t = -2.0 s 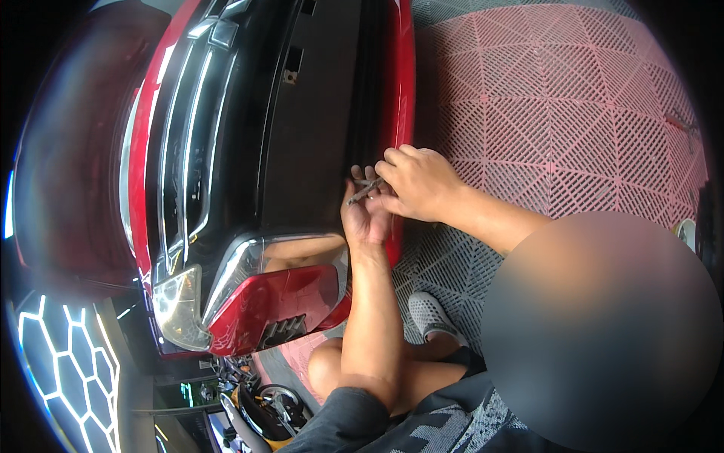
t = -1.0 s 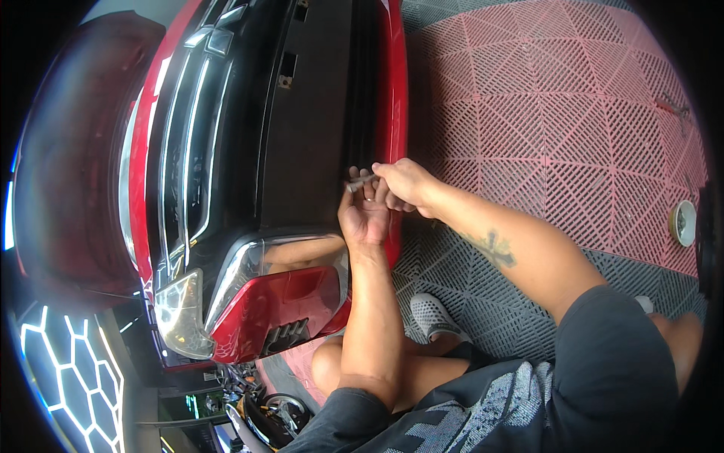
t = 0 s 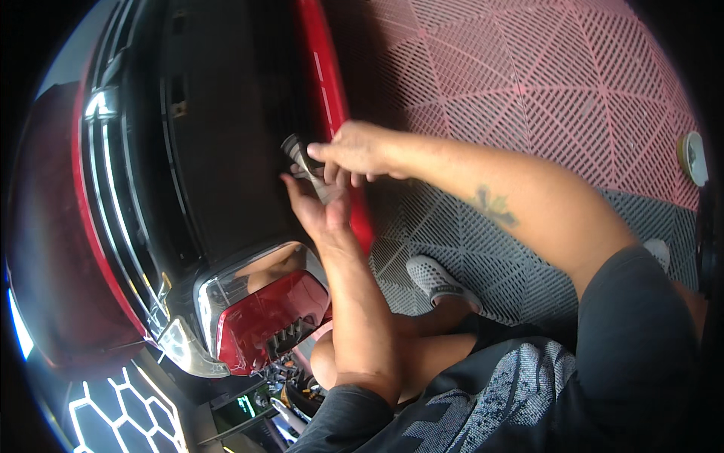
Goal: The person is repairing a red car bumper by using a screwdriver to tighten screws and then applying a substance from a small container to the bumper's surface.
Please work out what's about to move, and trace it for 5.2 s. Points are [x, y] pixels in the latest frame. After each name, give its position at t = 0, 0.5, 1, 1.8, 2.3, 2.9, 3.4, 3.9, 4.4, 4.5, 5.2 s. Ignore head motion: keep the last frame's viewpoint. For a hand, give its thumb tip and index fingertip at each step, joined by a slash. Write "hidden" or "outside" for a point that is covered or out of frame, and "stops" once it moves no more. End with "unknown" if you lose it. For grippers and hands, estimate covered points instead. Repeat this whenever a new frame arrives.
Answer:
metal T-handle socket wrench: [305, 170] [363, 183] [442, 198] [483, 231] [487, 223] stops
left hand: [287, 172]/[296, 163] [356, 180]/[365, 186] [447, 198]/[447, 197] [489, 231]/[483, 230] [429, 192]/[432, 192] [331, 196]/[347, 183] [334, 193]/[355, 180] [305, 247]/[292, 214] [302, 254]/[283, 226] [304, 252]/[282, 227] [443, 258]/[434, 249]
right hand: [311, 153]/[331, 181] [428, 135]/[435, 142] [499, 160]/[501, 161] [455, 137]/[446, 130] [456, 128]/[447, 120] [457, 127]/[447, 118] [456, 127]/[447, 118] [454, 127]/[446, 119] [452, 130]/[448, 122] [454, 129]/[449, 122] [453, 136]/[450, 127]

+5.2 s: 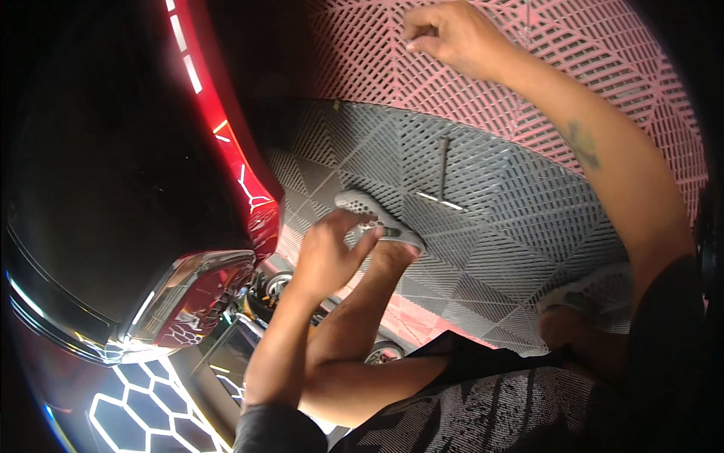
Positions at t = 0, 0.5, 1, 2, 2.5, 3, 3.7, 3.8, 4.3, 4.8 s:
metal T-handle socket wrench: [442, 178] [440, 177] [428, 171] [406, 171] [427, 136] [267, 220] [188, 179] [180, 185] [170, 212] [135, 190]
small metal screw: hidden hidden [440, 129] [445, 131] [342, 107] [168, 224] hidden hidden hidden hidden
left hand: [377, 232]/[368, 215] [452, 145]/[437, 141] [449, 151]/[433, 138] [443, 150]/[428, 134] [376, 110]/[369, 110] [200, 234]/[197, 226] [171, 272]/[134, 280] [172, 271]/[134, 280] [172, 272]/[136, 281] [173, 273]/[140, 282]
right hand: [410, 55]/[406, 40] [460, 60]/[447, 47] [460, 139]/[442, 123] [461, 132]/[444, 127] [488, 141]/[461, 97] [330, 225]/[307, 203] [219, 186]/[221, 189] [211, 197]/[215, 198] [199, 213]/[203, 198] [162, 188]/[167, 174]

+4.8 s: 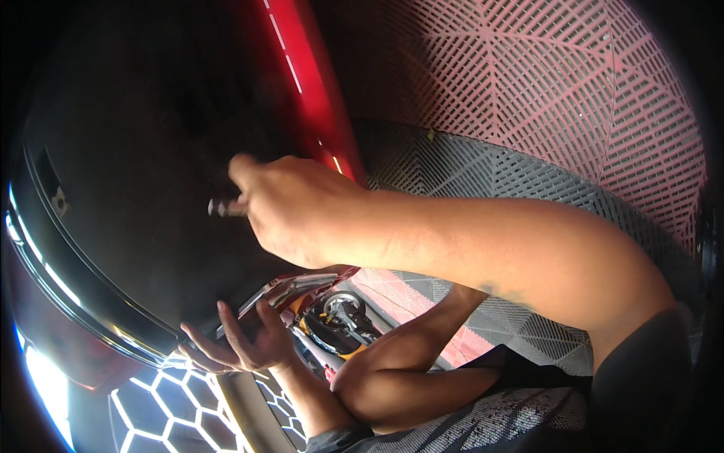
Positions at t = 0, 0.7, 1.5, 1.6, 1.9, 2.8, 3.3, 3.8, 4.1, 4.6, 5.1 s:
metal T-handle socket wrench: [230, 208] [279, 164] [266, 206] [266, 201] [275, 181] [260, 182] [268, 181] [272, 178] [279, 162] [268, 193] [281, 174]
left hand: [259, 297]/[218, 301] [303, 243]/[327, 209] [252, 190]/[240, 182] [251, 187]/[241, 178] [257, 171]/[245, 160] [258, 166]/[253, 160] [252, 172]/[246, 165] [254, 164]/[251, 152] [252, 163]/[255, 146] [250, 176]/[249, 160] [259, 164]/[260, 147]
right hand: [260, 209]/[266, 195] [257, 174]/[248, 176] [272, 229]/[227, 177] [280, 225]/[230, 200] [230, 191]/[273, 189] [244, 207]/[300, 192] [268, 221]/[298, 178] [267, 238]/[275, 183] [254, 152]/[294, 187] [242, 225]/[265, 187] [274, 213]/[288, 173]

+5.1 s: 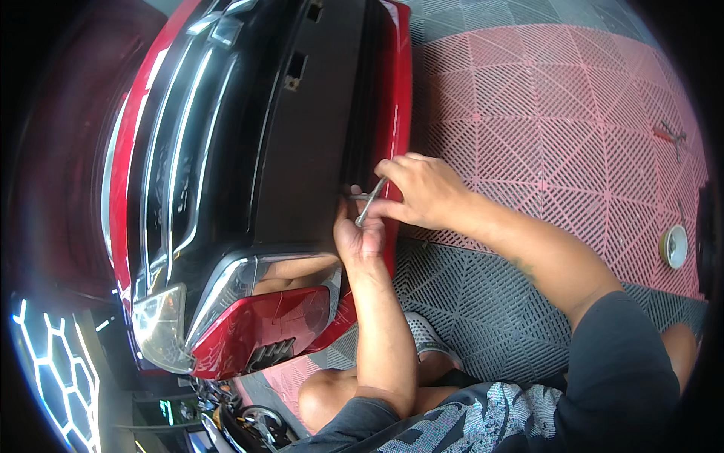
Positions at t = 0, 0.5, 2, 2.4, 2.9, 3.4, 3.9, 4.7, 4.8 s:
metal T-handle socket wrench: [366, 198] [367, 197] [369, 194] [369, 195] [368, 195] [353, 211] [383, 185] [378, 194] [376, 198]
left hand: [338, 196]/[345, 187] [345, 199]/[345, 190] [338, 196]/[346, 189] [334, 198]/[345, 189] [343, 194]/[358, 184] [331, 210]/[344, 200] [354, 209]/[378, 196] [348, 195]/[363, 184] [348, 198]/[360, 189]
right hand: [379, 198]/[393, 186] [371, 204]/[379, 187] [366, 184]/[381, 160] [367, 183]/[373, 177] [383, 209]/[374, 196] [374, 194]/[382, 166] [376, 174]/[375, 196] [386, 166]/[372, 186] [388, 166]/[381, 187]

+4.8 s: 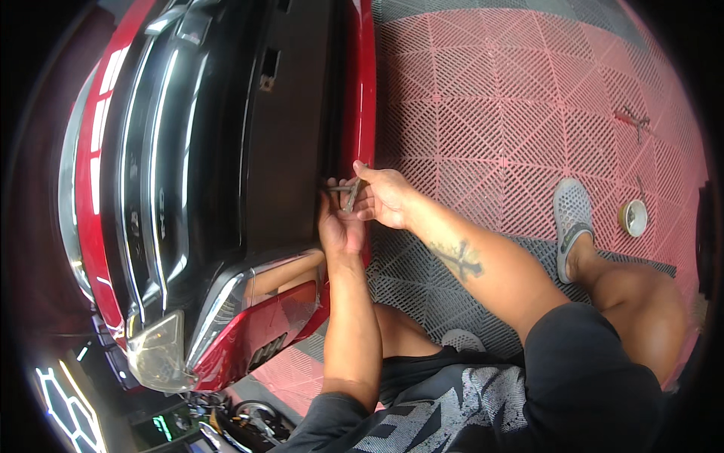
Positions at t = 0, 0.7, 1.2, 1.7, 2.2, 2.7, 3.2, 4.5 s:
metal T-handle socket wrench: [347, 189] [328, 206] [336, 196] [341, 185] [350, 192] [352, 189] [345, 184] [353, 185]
left hand: [318, 191]/[329, 180] [304, 200]/[310, 192] [304, 193]/[308, 188] [323, 181]/[332, 174] [326, 189]/[332, 182] [323, 191]/[327, 184] [356, 224]/[348, 211] [92, 273]/[94, 265]
right hand: [358, 158]/[351, 178] [341, 214]/[347, 194] [354, 211]/[357, 175] [361, 150]/[345, 163] [353, 208]/[355, 185] [353, 175]/[361, 177] [339, 169]/[342, 178] [339, 181]/[333, 183]

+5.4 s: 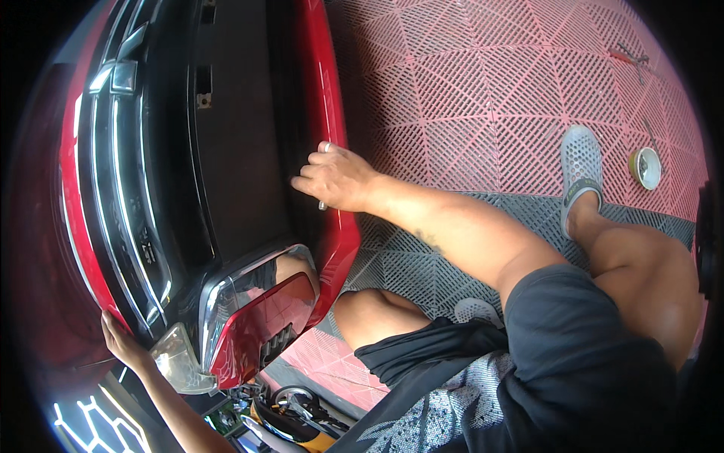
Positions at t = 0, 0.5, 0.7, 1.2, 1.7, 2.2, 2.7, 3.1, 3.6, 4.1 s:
metal T-handle socket wrench: [316, 181] [321, 178] [321, 178] [318, 188] [325, 171] [331, 156] [328, 162] [333, 159] [334, 162] [328, 166]
left hand: [103, 315]/[108, 305] [102, 316]/[111, 308] [103, 316]/[112, 308] [105, 322]/[106, 311] [124, 331]/[110, 318] [110, 303]/[115, 296] stops
right hand: [313, 191]/[302, 183] [314, 188]/[306, 184] [312, 188]/[313, 185] [304, 195]/[312, 190] [288, 189]/[288, 184] [320, 153]/[318, 147] [320, 160]/[313, 152] [326, 158]/[317, 150] [321, 157]/[317, 148] [315, 168]/[317, 163]

